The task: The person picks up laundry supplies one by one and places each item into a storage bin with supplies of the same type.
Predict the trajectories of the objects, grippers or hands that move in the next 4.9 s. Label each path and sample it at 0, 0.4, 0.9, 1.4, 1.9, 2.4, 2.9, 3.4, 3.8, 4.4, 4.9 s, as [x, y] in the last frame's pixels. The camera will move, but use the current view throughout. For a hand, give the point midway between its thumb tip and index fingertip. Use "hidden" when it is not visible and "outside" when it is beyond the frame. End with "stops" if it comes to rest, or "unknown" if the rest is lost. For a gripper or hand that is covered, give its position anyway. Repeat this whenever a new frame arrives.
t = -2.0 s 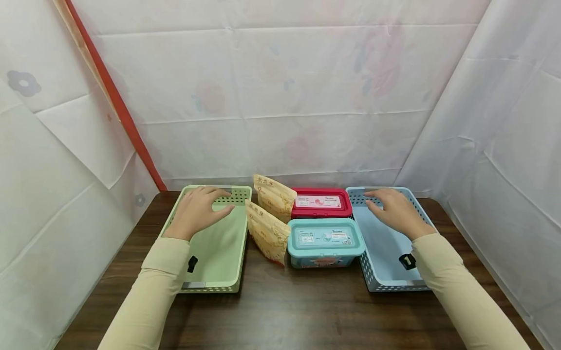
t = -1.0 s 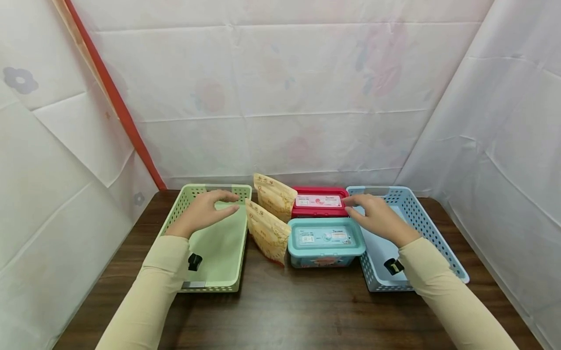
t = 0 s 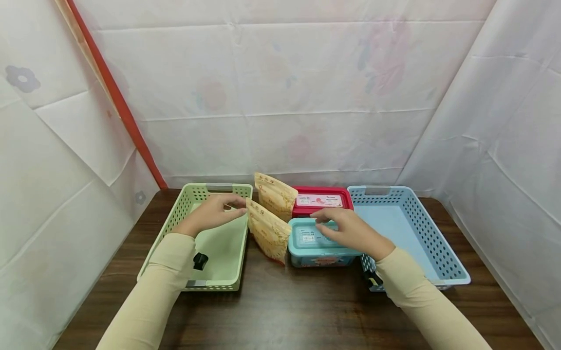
yellow stand-up pouch: [269, 231] [269, 231] [269, 231] [269, 231] [269, 232] [268, 232] [269, 231] [268, 222] [267, 217] [266, 213] [266, 211]
left hand: [239, 209] [242, 211] [242, 213] [243, 214] [242, 214] [242, 214] [242, 212] [241, 202] [238, 199] [237, 194] [235, 191]
right hand: [307, 224] [295, 232] [282, 241] [280, 247] [279, 245] [279, 244] [278, 243] [278, 237] [279, 231] [280, 227] [280, 222]

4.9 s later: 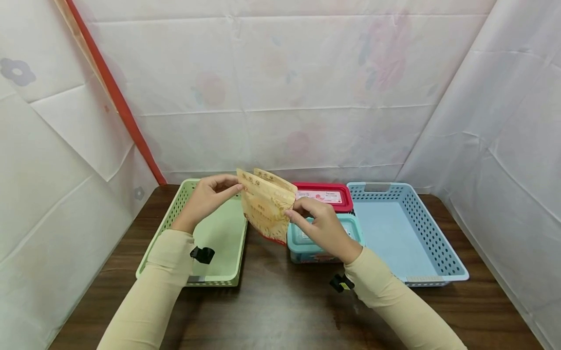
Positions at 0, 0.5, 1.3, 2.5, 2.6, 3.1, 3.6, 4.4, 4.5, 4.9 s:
yellow stand-up pouch: [266, 207] [265, 204] [263, 199] [263, 198] [262, 198] [257, 197] [251, 195] [225, 188] [223, 188] [214, 186]
left hand: [234, 187] [233, 184] [227, 185] [227, 186] [226, 186] [219, 183] [211, 182] [185, 175] [184, 175] [175, 171]
right hand: [279, 218] [281, 212] [284, 198] [287, 189] [286, 189] [282, 187] [275, 185] [247, 177] [246, 176] [235, 174]

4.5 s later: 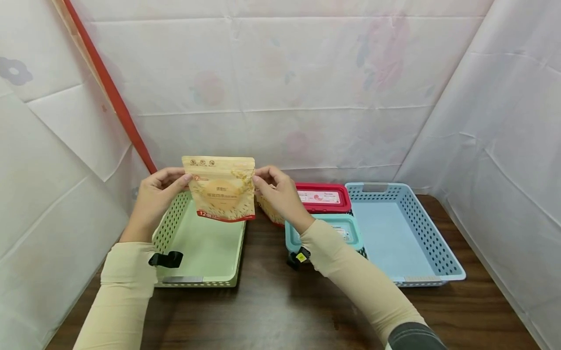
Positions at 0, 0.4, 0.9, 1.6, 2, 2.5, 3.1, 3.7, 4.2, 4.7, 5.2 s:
yellow stand-up pouch: [222, 189] [212, 186] [208, 186] [207, 187] [209, 188] stops
left hand: [182, 175] [173, 172] [169, 172] [170, 175] [172, 176] [172, 181] stops
right hand: [244, 177] [233, 175] [228, 176] [224, 178] [226, 179] [224, 183] stops

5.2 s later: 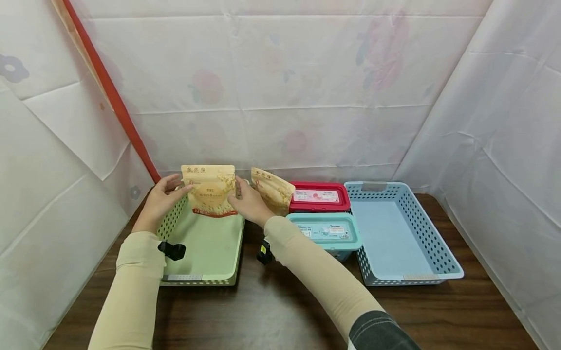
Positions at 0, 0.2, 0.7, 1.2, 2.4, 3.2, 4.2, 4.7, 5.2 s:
left hand: [175, 179] [175, 179] [177, 179] [180, 177] [205, 182] [224, 187] [236, 180] [240, 176] [244, 175]
right hand: [224, 185] [225, 183] [222, 182] [225, 181] [261, 190] [285, 195] [291, 199] [290, 199] [285, 200]

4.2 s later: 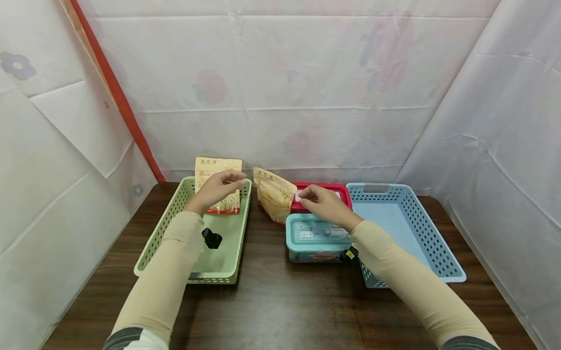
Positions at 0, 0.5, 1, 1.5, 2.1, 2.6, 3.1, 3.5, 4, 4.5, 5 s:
left hand: [238, 180] [242, 176] [246, 175] [247, 175] [247, 176] [247, 177] [247, 177] [247, 177] [247, 177] [247, 174] [245, 170]

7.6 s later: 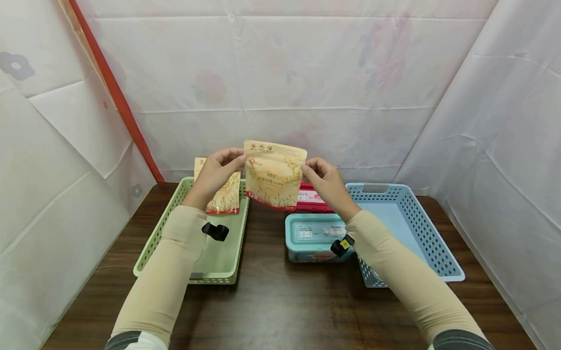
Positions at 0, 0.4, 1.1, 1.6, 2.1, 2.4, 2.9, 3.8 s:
yellow stand-up pouch: [273, 175] [274, 175] [274, 175] [269, 176] [257, 177] [251, 178] [240, 179] [218, 182]
left hand: [239, 155] [237, 156] [237, 159] [231, 160] [218, 160] [212, 161] [200, 161] [178, 166]
right hand: [294, 168] [295, 165] [296, 162] [292, 163] [280, 164] [274, 165] [261, 168] [239, 174]

